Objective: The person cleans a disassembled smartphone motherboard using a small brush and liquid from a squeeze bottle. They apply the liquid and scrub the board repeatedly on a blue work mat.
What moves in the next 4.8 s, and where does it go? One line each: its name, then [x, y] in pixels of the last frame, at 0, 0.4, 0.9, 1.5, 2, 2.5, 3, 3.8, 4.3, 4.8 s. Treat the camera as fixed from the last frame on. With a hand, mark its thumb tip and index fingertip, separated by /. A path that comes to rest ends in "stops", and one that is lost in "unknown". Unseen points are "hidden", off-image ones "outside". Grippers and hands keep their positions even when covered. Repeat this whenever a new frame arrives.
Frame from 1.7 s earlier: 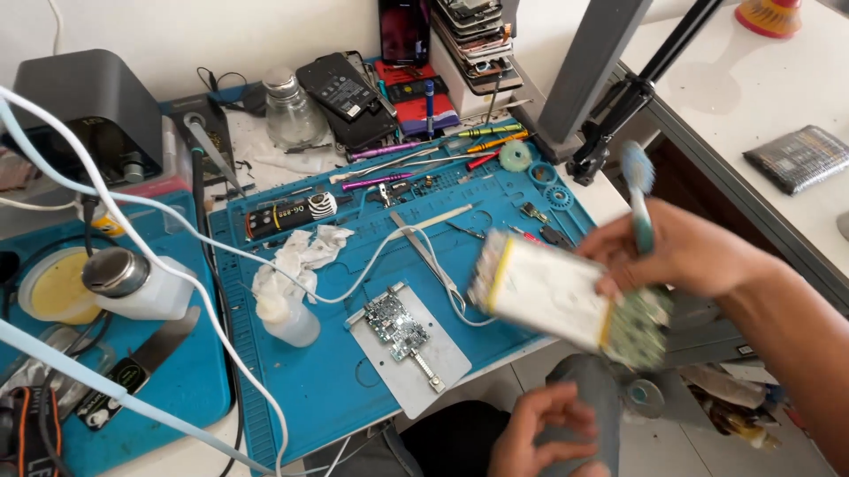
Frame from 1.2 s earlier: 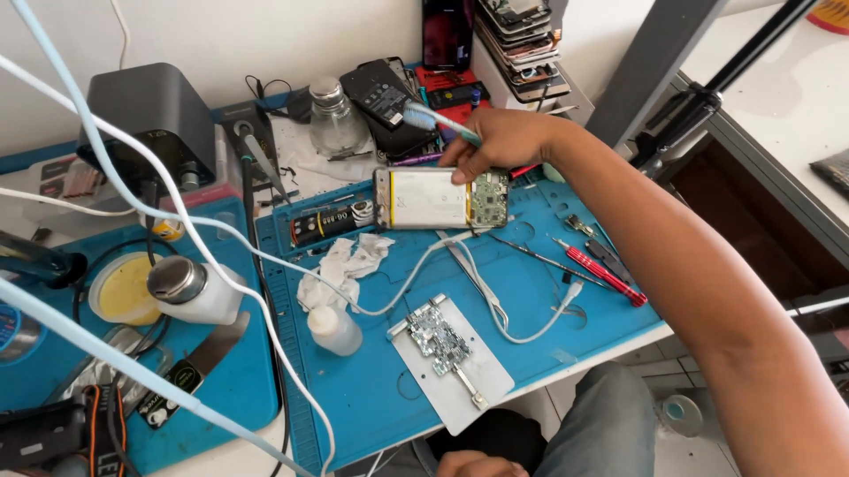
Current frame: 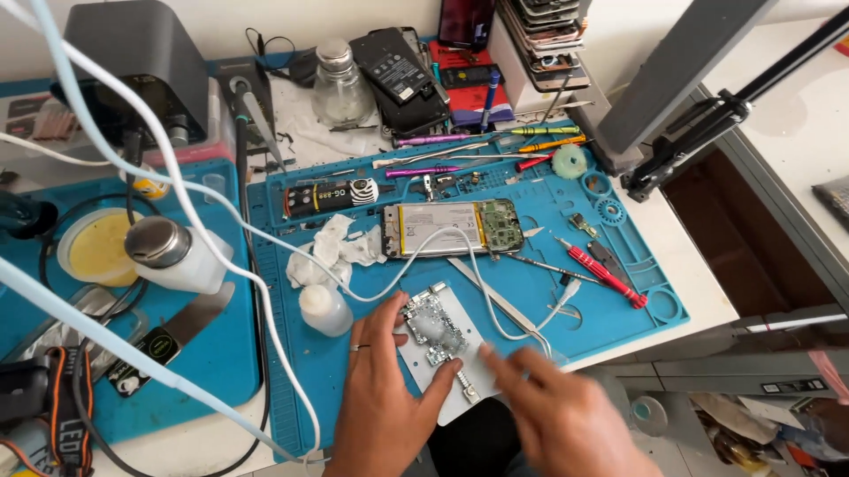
toothbrush: [471, 351] [469, 343] [464, 359] [478, 373] [487, 356] [482, 363] [471, 386] [531, 350] [517, 332] [569, 276]
metal tweezers: [497, 298] [497, 298] [497, 298] [497, 298] [497, 298] [497, 298] [497, 298] [497, 298] [497, 298] [514, 262]
left hand: [456, 362]/[405, 293] [453, 360]/[405, 296] [453, 360]/[411, 301] [451, 361]/[423, 307] [442, 358]/[427, 309] [441, 361]/[425, 309] [443, 358]/[424, 307] [442, 357]/[430, 312] [489, 405]/[473, 366] [433, 423]/[441, 393]
right hand: [518, 384]/[490, 340] [507, 383]/[486, 339] [506, 395]/[479, 351] [500, 404]/[481, 356] [522, 410]/[493, 367] [512, 408]/[495, 365] [524, 411]/[492, 373] [565, 390]/[548, 349] [558, 331]/[524, 307] [561, 309]/[559, 267]

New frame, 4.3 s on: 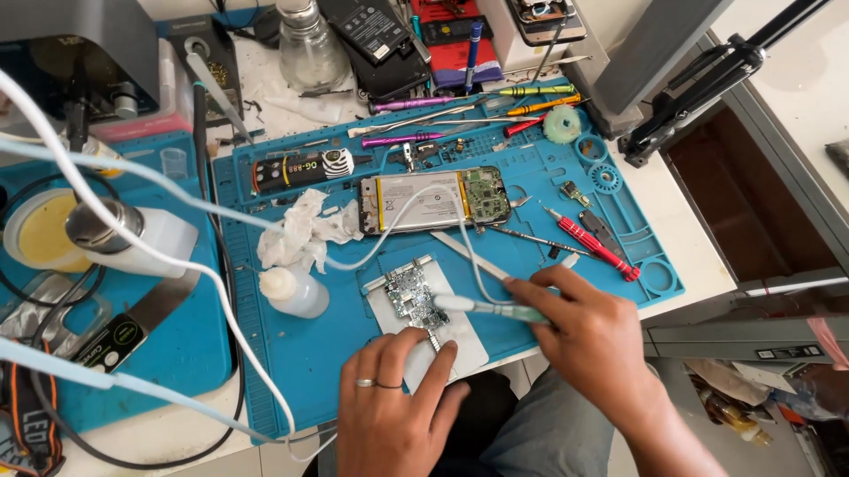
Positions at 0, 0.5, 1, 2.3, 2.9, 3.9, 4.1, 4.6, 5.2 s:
toothbrush: [501, 310] [554, 252] [463, 287] [472, 297] [480, 320] [475, 338] [438, 341] [480, 338] [470, 316]
metal holder with clamped motherboard: [423, 319] [407, 337] stops
metal tweezers: [480, 261] [492, 240] stops
left hand: [470, 386]/[453, 348] [414, 405]/[421, 376] [459, 410]/[380, 302] [458, 412]/[354, 285] [441, 412]/[345, 288] [444, 411]/[363, 290] [445, 411]/[362, 288] [440, 408]/[358, 289] [445, 410]/[366, 288]
right hand: [544, 308]/[509, 284] [544, 287]/[544, 242] [511, 295]/[478, 279] [523, 311]/[486, 297] [538, 336]/[492, 315] [535, 342]/[488, 330] [504, 338]/[463, 329] [534, 342]/[494, 330] [526, 331]/[486, 311]

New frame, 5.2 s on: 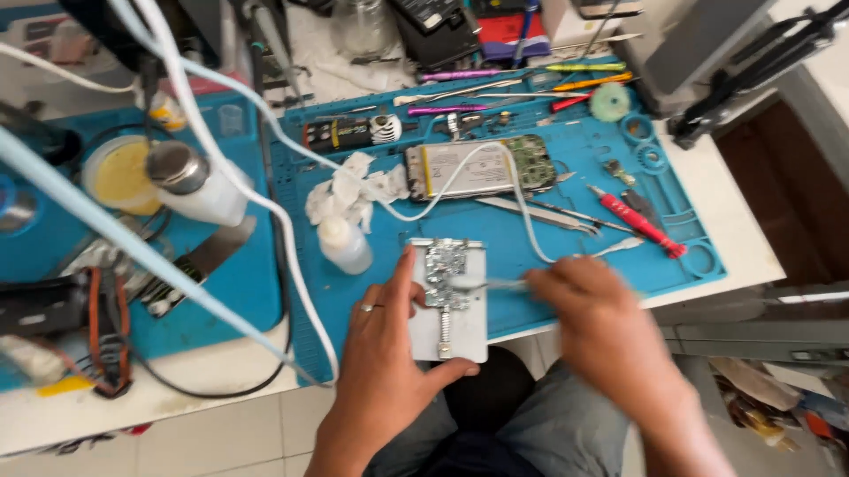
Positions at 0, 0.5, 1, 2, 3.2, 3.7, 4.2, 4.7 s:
toothbrush: [508, 284] [493, 280] [527, 277] [512, 276] [482, 255] [498, 278] [506, 288] [477, 281]
right hand: [563, 301]/[524, 279] [550, 296]/[521, 270] [570, 294]/[537, 273] [562, 288]/[525, 269] [556, 291]/[507, 257] [560, 302]/[518, 277] [572, 309]/[530, 285] [552, 319]/[505, 287]

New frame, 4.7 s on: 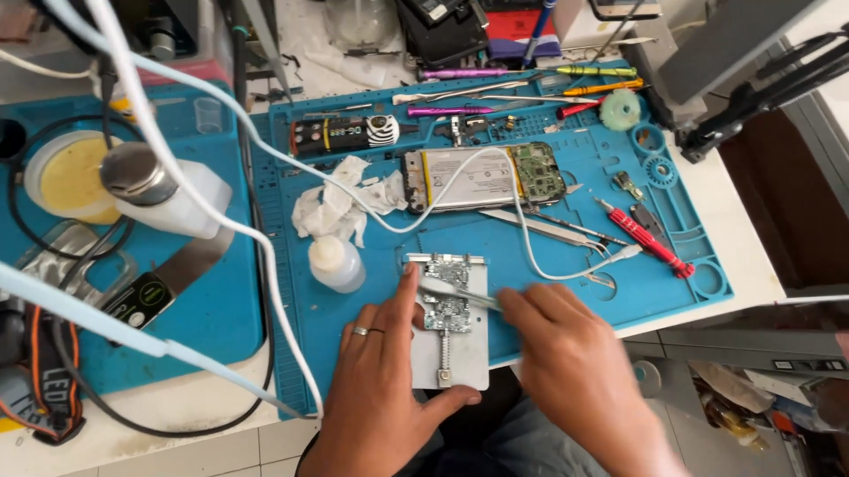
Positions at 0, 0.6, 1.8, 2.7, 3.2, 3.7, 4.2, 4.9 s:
toothbrush: [478, 299] [518, 334] [481, 327] [483, 339] [490, 327] [497, 269] [508, 287] [510, 325]
right hand: [556, 342]/[507, 307] [597, 357]/[538, 327] [567, 332]/[516, 316] [559, 317]/[516, 315] [545, 324]/[510, 317] [542, 288]/[509, 280] [552, 295]/[523, 283] [565, 309]/[528, 303]

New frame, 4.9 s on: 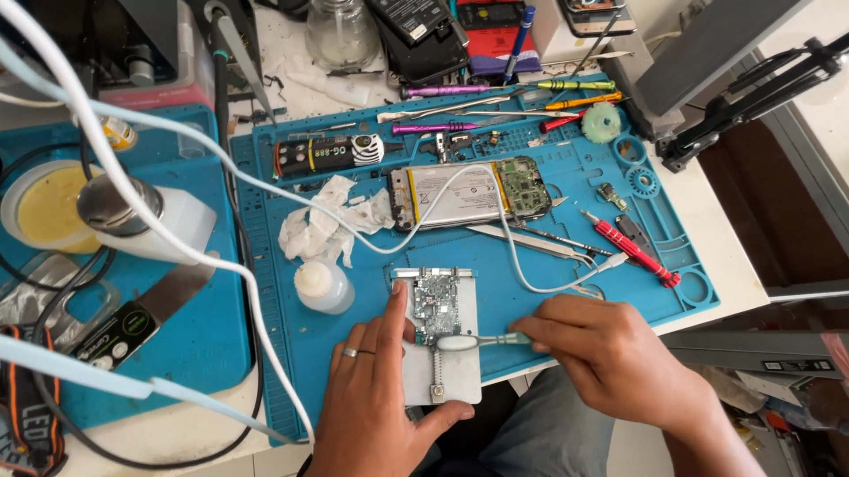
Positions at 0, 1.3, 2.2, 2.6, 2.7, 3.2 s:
toothbrush: [499, 341] [474, 338] [489, 279] [492, 308] [486, 341] [607, 328]
left hand: [477, 415]/[398, 285] [479, 417]/[397, 287] [478, 415]/[399, 285] [477, 413]/[400, 284] [477, 410]/[399, 282] outside/[471, 470]
right hand: [552, 323]/[515, 318] [531, 316]/[493, 311] [531, 299]/[503, 287] [534, 317]/[503, 309] [535, 320]/[504, 313] [626, 349]/[605, 323]

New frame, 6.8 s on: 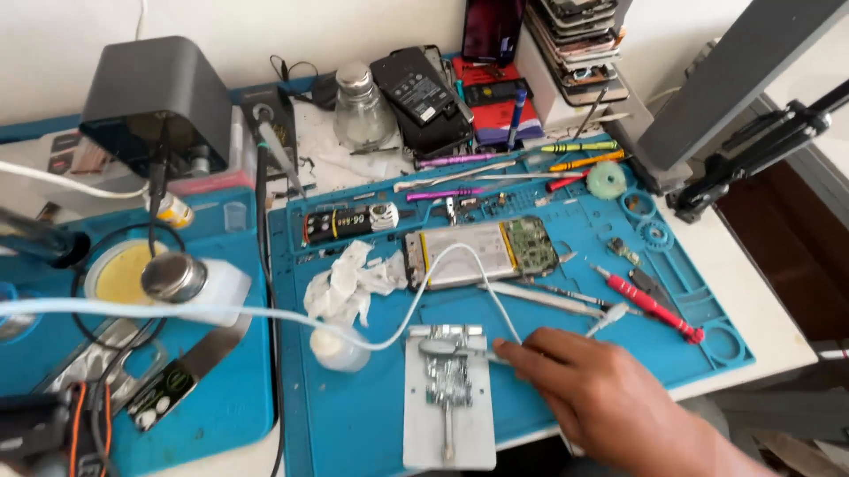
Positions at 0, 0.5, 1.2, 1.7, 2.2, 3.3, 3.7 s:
toothbrush: [480, 354] [648, 363] [720, 448] [708, 423] [511, 369] stops
light blue charging cable: [279, 314] [279, 314] [279, 314] [279, 314] [279, 314] [299, 331] [262, 119]
right hand: [536, 372]/[497, 345] [631, 390]/[622, 366] outside/[689, 452] [729, 447]/[682, 415] [554, 395]/[525, 363] [548, 385]/[532, 358] [551, 387]/[535, 360]

